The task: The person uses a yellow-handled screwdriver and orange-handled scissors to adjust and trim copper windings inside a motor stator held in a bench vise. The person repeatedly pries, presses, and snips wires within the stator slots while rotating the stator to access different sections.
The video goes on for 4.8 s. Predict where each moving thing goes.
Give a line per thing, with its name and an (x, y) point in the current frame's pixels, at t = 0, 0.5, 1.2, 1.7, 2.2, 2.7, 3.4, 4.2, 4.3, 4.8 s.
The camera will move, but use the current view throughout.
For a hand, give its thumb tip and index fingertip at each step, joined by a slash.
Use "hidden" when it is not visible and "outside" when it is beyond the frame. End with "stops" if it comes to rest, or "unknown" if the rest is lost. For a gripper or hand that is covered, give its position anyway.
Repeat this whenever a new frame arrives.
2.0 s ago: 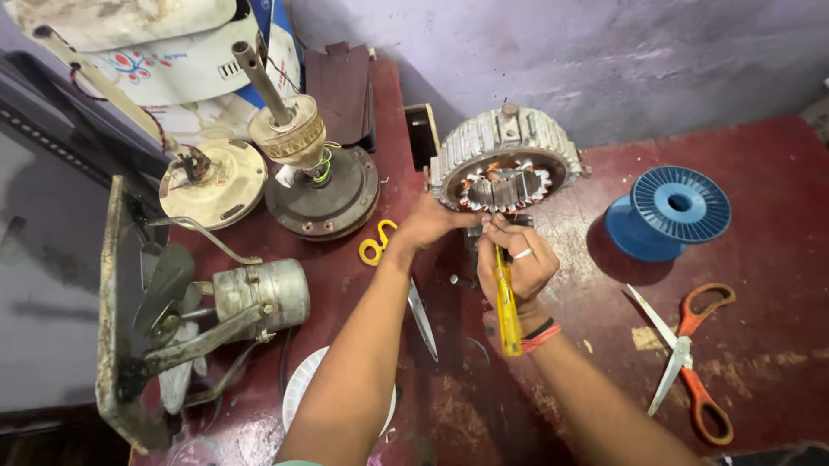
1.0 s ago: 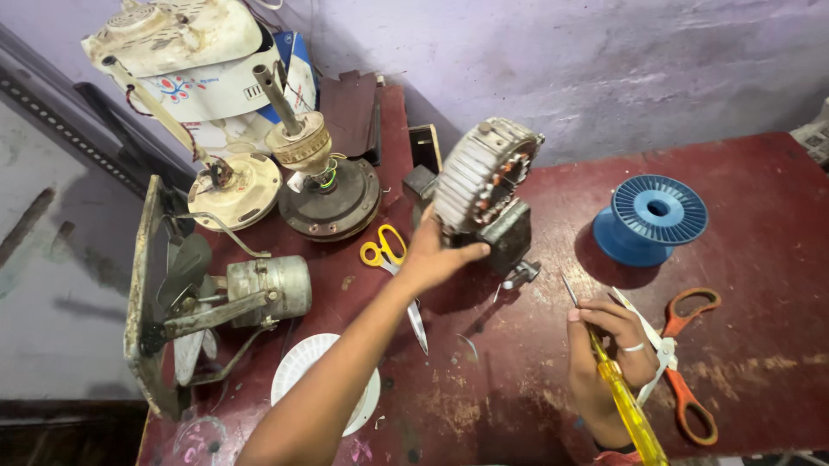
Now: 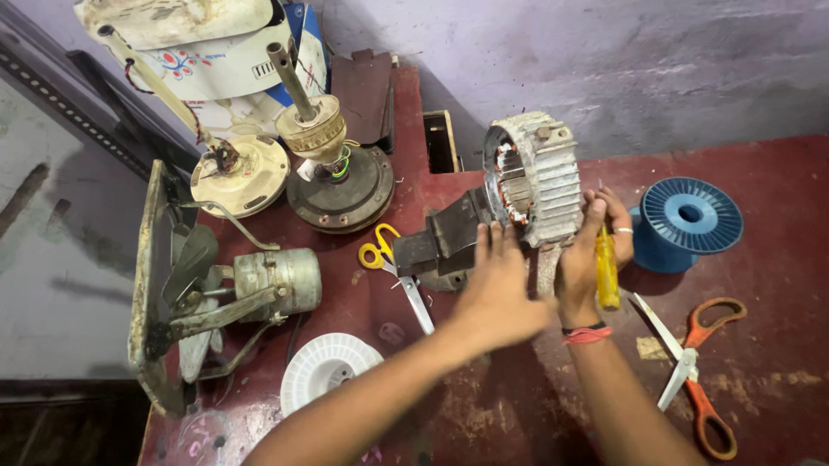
yellow-handled screwdriver: (605, 252) (578, 238) (714, 265) (596, 312) (543, 274) (510, 277) (504, 259) (504, 281) (505, 275) (510, 287)
motor stator with copper windings: (532, 179) (528, 172) (505, 160) (507, 156) (507, 157) (507, 156) (509, 153) (505, 157) stops
dark metal bench vise: (453, 241) (482, 239) (467, 258) stops
left hand: (547, 296)/(500, 223) (461, 194)/(458, 201) (469, 211)/(422, 147) (495, 202)/(489, 163) (493, 199)/(490, 164) (490, 201)/(490, 165) stops
right hand: (599, 206)/(596, 194) (566, 193)/(570, 186) (712, 206)/(675, 187) (549, 254)/(557, 239) (509, 225)/(514, 215) (500, 218)/(502, 210) (495, 203)/(498, 195) (498, 220)/(501, 210) (497, 214)/(502, 204) (502, 224)/(501, 217)

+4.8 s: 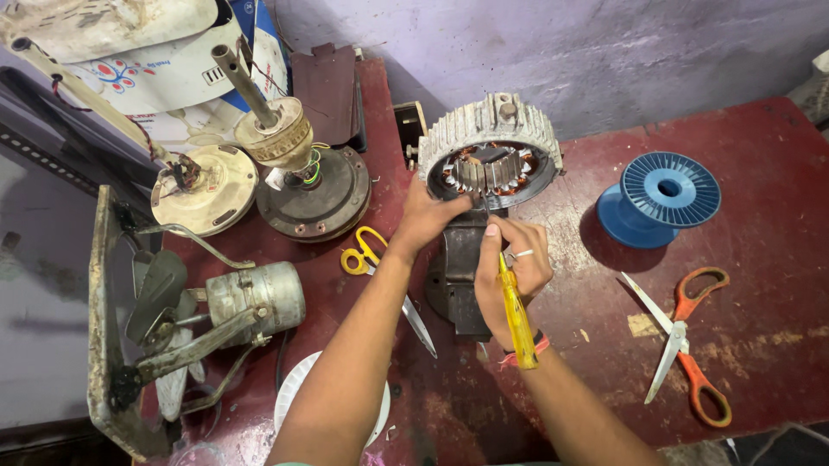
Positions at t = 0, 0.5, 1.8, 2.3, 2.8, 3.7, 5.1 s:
yellow-handled screwdriver: (509, 291) (505, 280) (508, 278) (476, 273) (527, 284) (564, 209) (541, 195)
right hand: (494, 225)/(493, 218) (491, 215)/(492, 204) (483, 221)/(479, 220) (462, 208)/(462, 209) (498, 226)/(494, 228) (504, 187)/(499, 199) (498, 186)/(497, 196)

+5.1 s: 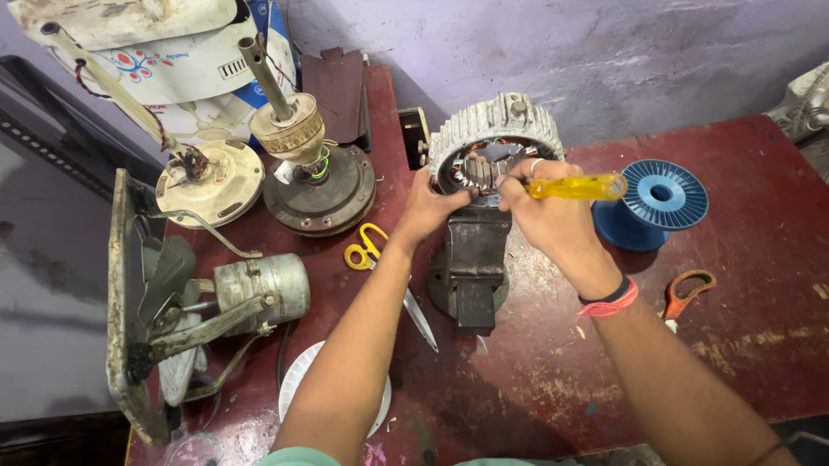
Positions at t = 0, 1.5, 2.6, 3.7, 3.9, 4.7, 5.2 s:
yellow-handled screwdriver: (547, 188) (535, 279) (513, 238) (652, 360) (647, 369) (634, 253) (634, 204)
motor stator with copper windings: (495, 148) (494, 148) (502, 153) (502, 149) (502, 150) (516, 160) (526, 160)
dark metal bench vise: (474, 261) (474, 261) (474, 261) (514, 265) (516, 263) (490, 246) (490, 242)
left hand: (475, 193)/(474, 166) (473, 189)/(473, 160) (478, 194)/(476, 171) (532, 241)/(455, 212) (527, 244)/(468, 223) (489, 254)/(456, 182) (484, 256)/(466, 181)
right hand: (506, 179)/(504, 189) (499, 226)/(501, 221) (499, 201)/(500, 201) (602, 296)/(592, 294) (591, 305)/(585, 301) (588, 224)/(605, 204) (580, 170)/(577, 176)

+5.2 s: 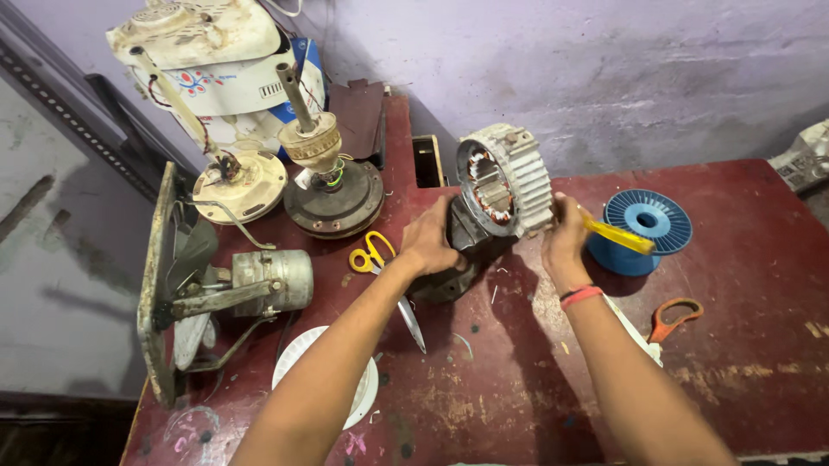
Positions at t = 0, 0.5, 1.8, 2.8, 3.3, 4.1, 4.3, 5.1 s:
yellow-handled screwdriver: (600, 228) (586, 333) (529, 352) (519, 330) stops
motor stator with copper windings: (505, 181) (512, 215) (502, 218) (477, 217) (476, 218) (486, 212) stops
dark metal bench vise: (469, 252) (462, 255) (502, 267) (474, 265) (472, 262) (472, 262) (479, 272) (485, 280)
left hand: (462, 264)/(452, 197) (446, 265)/(484, 201) (478, 279)/(469, 211) (444, 242)/(453, 229) (466, 245)/(467, 219) (455, 234)/(464, 217) (452, 241)/(460, 216) (489, 259)/(475, 221)
right hand: (562, 198)/(558, 204) (560, 280)/(550, 297) (530, 340)/(533, 301) (398, 306)/(405, 280) (509, 274)/(527, 251) (507, 262)/(530, 198) (499, 254)/(510, 188) (499, 254)/(502, 208)

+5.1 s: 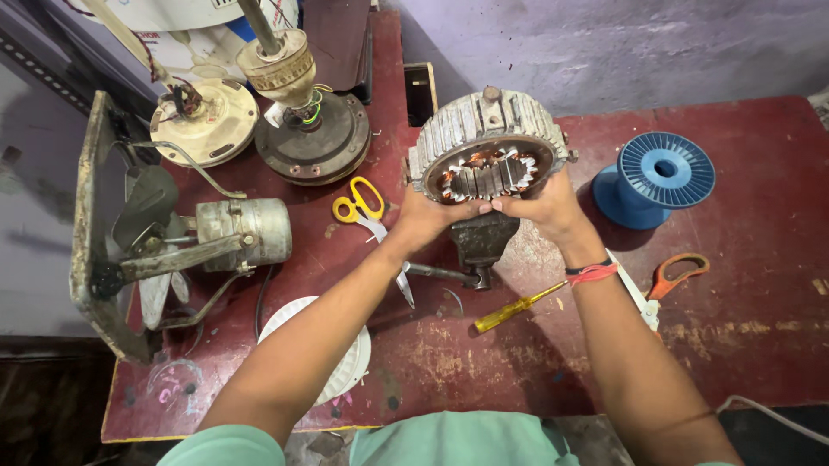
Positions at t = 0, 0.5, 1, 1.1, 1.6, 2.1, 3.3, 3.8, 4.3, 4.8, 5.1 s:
motor stator with copper windings: (490, 151) (479, 151) (481, 58) (483, 39) (470, 81) stops
dark metal bench vise: (482, 238) (477, 219) (476, 142) (478, 127) (463, 173) (456, 169) stops
left hand: (486, 209)/(471, 164) (485, 207)/(472, 178) (481, 128)/(465, 102) (481, 110)/(468, 79) (425, 128)/(414, 121) (368, 126)/(376, 146) (485, 163)/(490, 147) (474, 145)/(467, 144) (443, 128)/(440, 139) (379, 58)/(430, 77) (392, 62)/(441, 71)
right hand: (498, 203)/(503, 149) (451, 244)/(502, 187) (448, 159)/(477, 126) (448, 145)/(486, 107) (464, 158)/(491, 141) (477, 145)/(486, 146) (498, 163)/(506, 158) (474, 113)/(480, 104) (465, 104)/(472, 98) (468, 100)/(478, 93) (464, 94)/(478, 91)

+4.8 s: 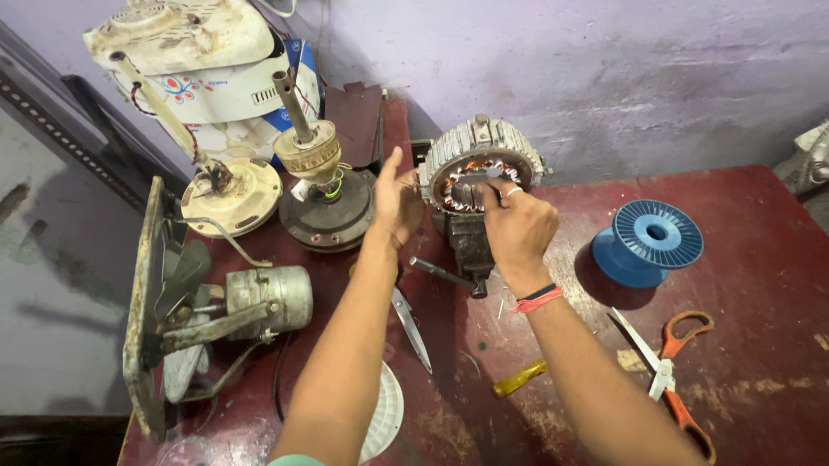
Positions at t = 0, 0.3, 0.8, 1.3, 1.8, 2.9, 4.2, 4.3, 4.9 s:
left hand: (398, 152)/(444, 167) (409, 155)/(453, 160) (474, 224)/(466, 179) (478, 217)/(470, 188) (479, 218)/(471, 187) (478, 223)/(472, 187) (472, 227)/(469, 190) stops
right hand: (481, 187)/(491, 182) (478, 182)/(490, 179) (482, 183)/(489, 179) (498, 229)/(508, 214) (487, 197)/(492, 209) (500, 212)/(504, 222) (498, 209)/(547, 183) (504, 210)/(544, 200) (484, 215)/(488, 215)

